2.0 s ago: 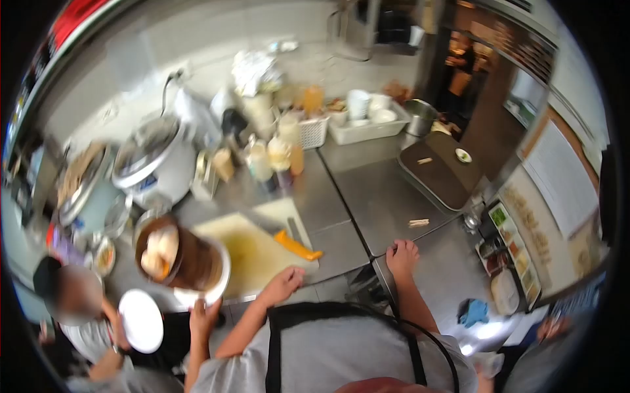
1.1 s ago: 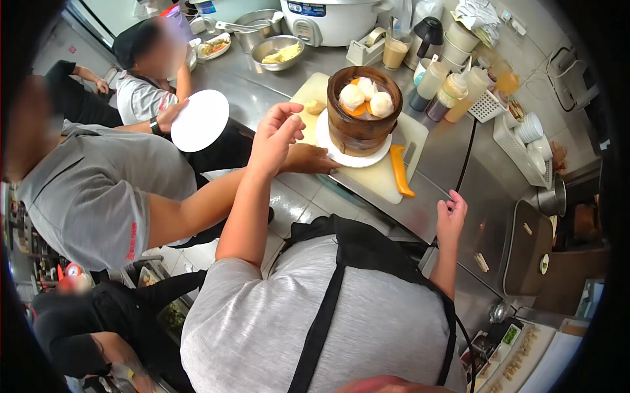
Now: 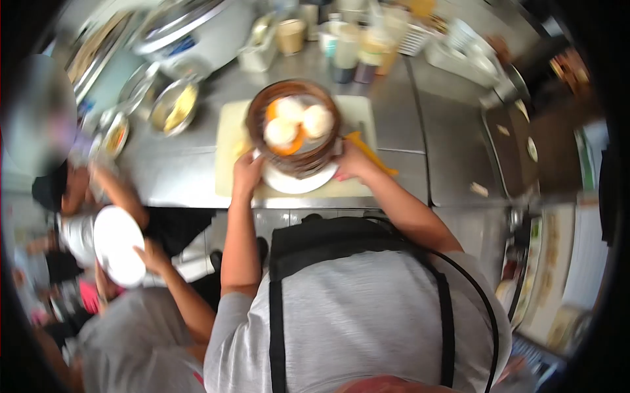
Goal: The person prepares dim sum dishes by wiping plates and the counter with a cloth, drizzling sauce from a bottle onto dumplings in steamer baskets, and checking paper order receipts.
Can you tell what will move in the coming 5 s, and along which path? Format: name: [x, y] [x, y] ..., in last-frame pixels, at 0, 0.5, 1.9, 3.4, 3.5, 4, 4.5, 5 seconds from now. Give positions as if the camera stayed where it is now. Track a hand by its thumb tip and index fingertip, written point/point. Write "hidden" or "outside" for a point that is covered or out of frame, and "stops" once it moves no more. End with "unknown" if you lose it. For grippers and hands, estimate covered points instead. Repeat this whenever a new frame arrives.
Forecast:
dark bamboo steamer basket with dumplings on carrot slices: [293, 121] [296, 121] [484, 278] [478, 272] [478, 273] [477, 274] [478, 272] [492, 246]
white round plate: [299, 181] [312, 182] [444, 258] [447, 261] [447, 260] [449, 261] [451, 261] [463, 259]
left hand: [260, 158]/[262, 158] [279, 152]/[275, 147] [506, 206]/[505, 199] unknown
right hand: [327, 159]/[332, 148] [341, 170]/[339, 159] [454, 290]/[457, 288] [451, 291]/[452, 290] [451, 292]/[452, 291] [451, 292]/[454, 292] [454, 289]/[456, 290] [480, 298]/[486, 299]

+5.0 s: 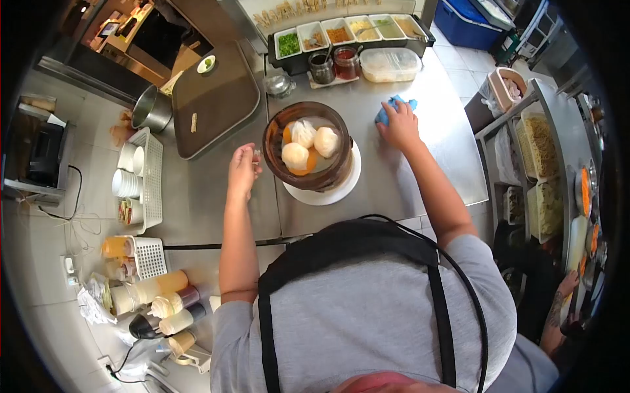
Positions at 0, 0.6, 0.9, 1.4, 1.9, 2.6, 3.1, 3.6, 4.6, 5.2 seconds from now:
dark bamboo steamer basket with dumplings on carrot slices: [306, 143] [302, 146] [300, 145] [316, 143] [320, 142] [298, 139] [308, 109] [301, 100] stops
dark bamboo steamer basket with three dumplings: hidden hidden [334, 173] hidden hidden [309, 178] [318, 148] [307, 125] stops
light bamboo steamer basket with buns: hidden hidden [341, 179] hidden hidden [314, 188] [322, 163] [312, 139] stops
white round plate: [328, 192] [331, 194] [334, 194] [339, 192] [336, 194] [314, 197] [323, 171] [314, 147] stops
white round plate: hidden hidden hidden hidden hidden [353, 161] [398, 156] [357, 201] [230, 207] [230, 207]
blue cloth: [395, 108] [370, 157] [351, 124] [396, 115] [402, 127] stops
wooden clothespin: [254, 165] [254, 165] [254, 165] [254, 165] [254, 165] [254, 165] [254, 165] [252, 164] [202, 292] [202, 292]
left hand: [249, 147]/[255, 146] [302, 168]/[293, 147] [304, 170]/[294, 148] [306, 168]/[294, 150] [307, 172]/[301, 161] [282, 174]/[275, 171] [286, 158]/[280, 155] [252, 172]/[247, 171] [168, 294]/[167, 315] [168, 288]/[163, 305]
right hand: [384, 123]/[385, 109] [367, 173]/[357, 163] [357, 138]/[351, 128] [391, 133]/[390, 121] [370, 152]/[365, 152] [375, 151]/[380, 148] [434, 146]/[436, 135] [392, 177]/[380, 169] [271, 194]/[271, 187] [314, 195]/[310, 187]

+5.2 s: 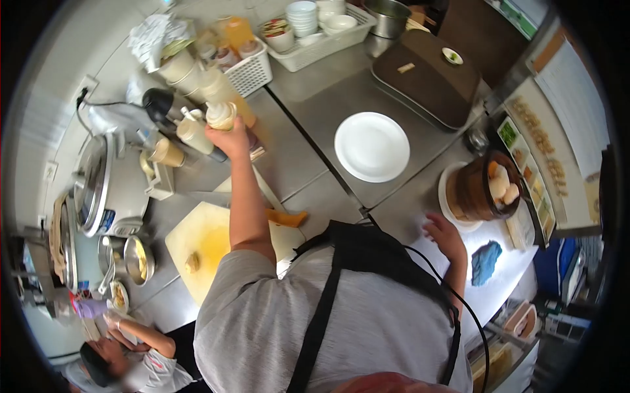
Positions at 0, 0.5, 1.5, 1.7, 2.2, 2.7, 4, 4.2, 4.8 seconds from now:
dark bamboo steamer basket with dumplings on carrot slices: [499, 184] [499, 184] [499, 184] [499, 184] [499, 184] [499, 184] [429, 208] [413, 227] [419, 227]
white round plate: [372, 146] [372, 146] [374, 144] [371, 149] [375, 164] [378, 154] [386, 155] stops
blue cloth: [484, 262] [487, 252] [358, 121] [351, 155] [373, 126] [363, 161] [460, 253] [445, 215] [442, 208]
left hand: [239, 115]/[213, 117] [258, 125]/[231, 122] [340, 136]/[344, 129] [340, 136]/[343, 129] [364, 132]/[356, 128] [361, 125]/[351, 126] [412, 184]/[407, 174] [399, 205]/[397, 195] [404, 207]/[398, 200]
right hand: [430, 227]/[429, 218] [480, 259]/[490, 252] [356, 140]/[348, 125] [362, 170]/[350, 164] [383, 142]/[376, 134] [367, 179]/[360, 168] [459, 255]/[463, 244] [446, 223]/[445, 212] [446, 212]/[445, 211]

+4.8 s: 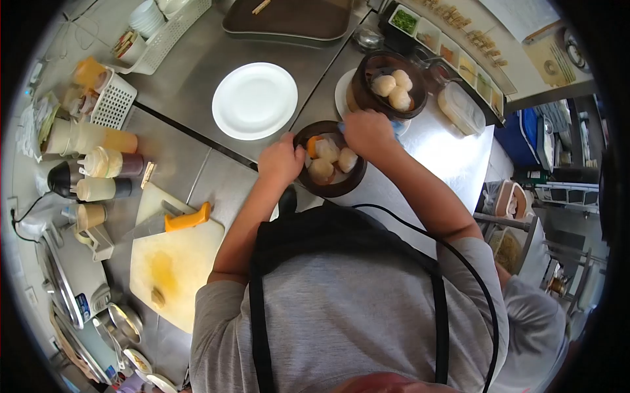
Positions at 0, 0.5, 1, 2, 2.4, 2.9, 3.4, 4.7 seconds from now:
dark bamboo steamer basket with dumplings on carrot slices: [329, 159] [315, 154] [331, 163] [335, 157] [325, 143] [249, 97] stops
blue cloth: [344, 128] [382, 124] [404, 149] [392, 175] [387, 185] [368, 173] [335, 155] [337, 151]
squeeze bottle of dark sauce: [111, 163] [111, 163] [111, 163] [111, 163] [111, 163] [111, 163] [108, 163] [181, 88]
left hand: [299, 147]/[291, 142] [313, 125]/[313, 119] [307, 141]/[297, 137] [320, 129]/[311, 128] [297, 120]/[287, 122] [220, 91]/[212, 101] [115, 151]/[94, 176] [197, 87]/[213, 67]
right hand: [352, 130]/[351, 129] [340, 124]/[340, 122] [362, 140]/[362, 138] [379, 155]/[377, 152] [390, 185]/[387, 179] [373, 169]/[371, 160] [339, 156]/[337, 147] [339, 155]/[339, 146]

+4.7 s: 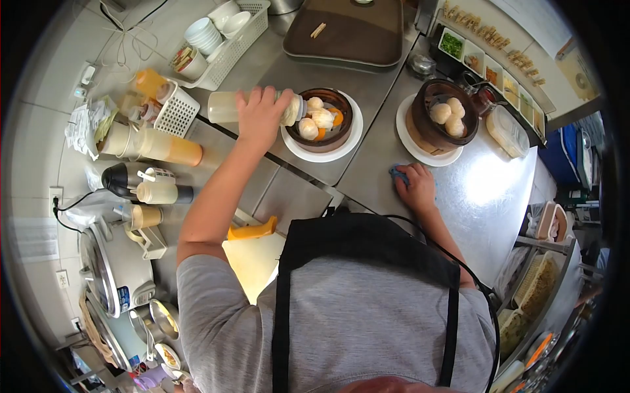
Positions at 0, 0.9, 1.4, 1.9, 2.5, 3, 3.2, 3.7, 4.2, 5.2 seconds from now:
dark bamboo steamer basket with dumplings on carrot slices: [319, 119] [319, 119] [319, 119] [319, 119] [311, 113] [256, 69] stops
dark bamboo steamer basket with three dumplings: [445, 114] [445, 114] [445, 114] [445, 114] [445, 114] [445, 114] [445, 114] [441, 111] [453, 115] [327, 110]
light bamboo steamer basket with buns: [425, 142] [425, 142] [425, 142] [425, 142] [425, 142] [425, 142] [425, 142] [422, 142] [436, 147] [435, 122]
white round plate: [420, 149] [420, 149] [420, 149] [420, 149] [420, 149] [420, 149] [420, 149] [432, 153] [511, 156] [511, 156]
white round plate: [324, 140] [324, 140] [324, 140] [324, 140] [315, 135] [265, 83] stops
blue cloth: [399, 175] hidden hidden [414, 185] stops
squeeze bottle of dark sauce: [254, 108] [233, 122] [211, 143] [157, 168] [158, 169] [162, 171] stops
left hand: [271, 108]/[287, 90] [250, 134]/[221, 113] [227, 149]/[198, 133] [169, 155]/[145, 168] [168, 159]/[147, 174] [183, 162]/[160, 184] [198, 141]/[170, 155] [398, 117]/[394, 106] [430, 95]/[421, 100] [294, 103]/[284, 99]
right hand: [400, 178]/[401, 170] [323, 125]/[321, 124] [314, 119]/[314, 115] [412, 181]/[415, 180] [342, 135]/[340, 131] [331, 148]/[324, 138] [397, 171]/[393, 161] [438, 183]/[441, 175] [455, 161]/[455, 156] [461, 126]/[462, 140]

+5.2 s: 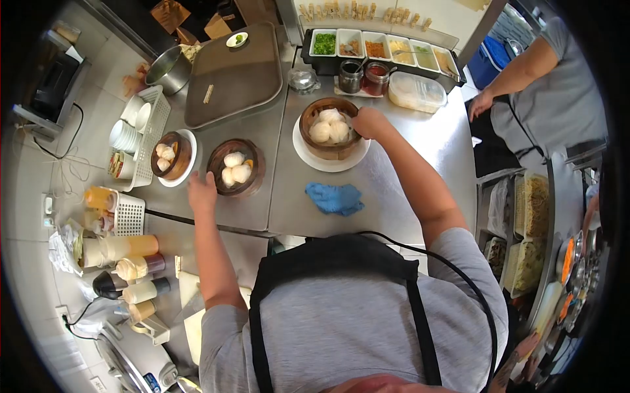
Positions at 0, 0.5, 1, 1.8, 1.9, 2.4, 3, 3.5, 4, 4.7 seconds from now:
light bamboo steamer basket with buns: [331, 128] [424, 141] [429, 153] stops
white round plate: [330, 160] [330, 160] [330, 160] [326, 133] [323, 131] [327, 147] [315, 148] [307, 146] [306, 148] [317, 142]
blue cloth: [334, 198] [339, 200] [352, 175] [308, 117] [305, 113] [351, 122] [338, 159] [341, 182] [336, 192] [483, 195]
left hand: [205, 174]/[198, 174] [316, 194]/[311, 189] [338, 171]/[333, 162] [299, 137]/[291, 131] [298, 136]/[289, 129] [306, 151]/[304, 149] [285, 143]/[293, 142] [270, 142]/[281, 140] [269, 149]/[277, 147] [288, 149]/[273, 146]
right hand: [354, 119]/[364, 130] [449, 150]/[448, 157] [370, 190]/[363, 177] [304, 142]/[295, 128] [309, 134]/[299, 123] [357, 133]/[351, 124] [347, 163]/[336, 146] [352, 182]/[340, 180] [349, 198]/[341, 192] [486, 202]/[485, 199]

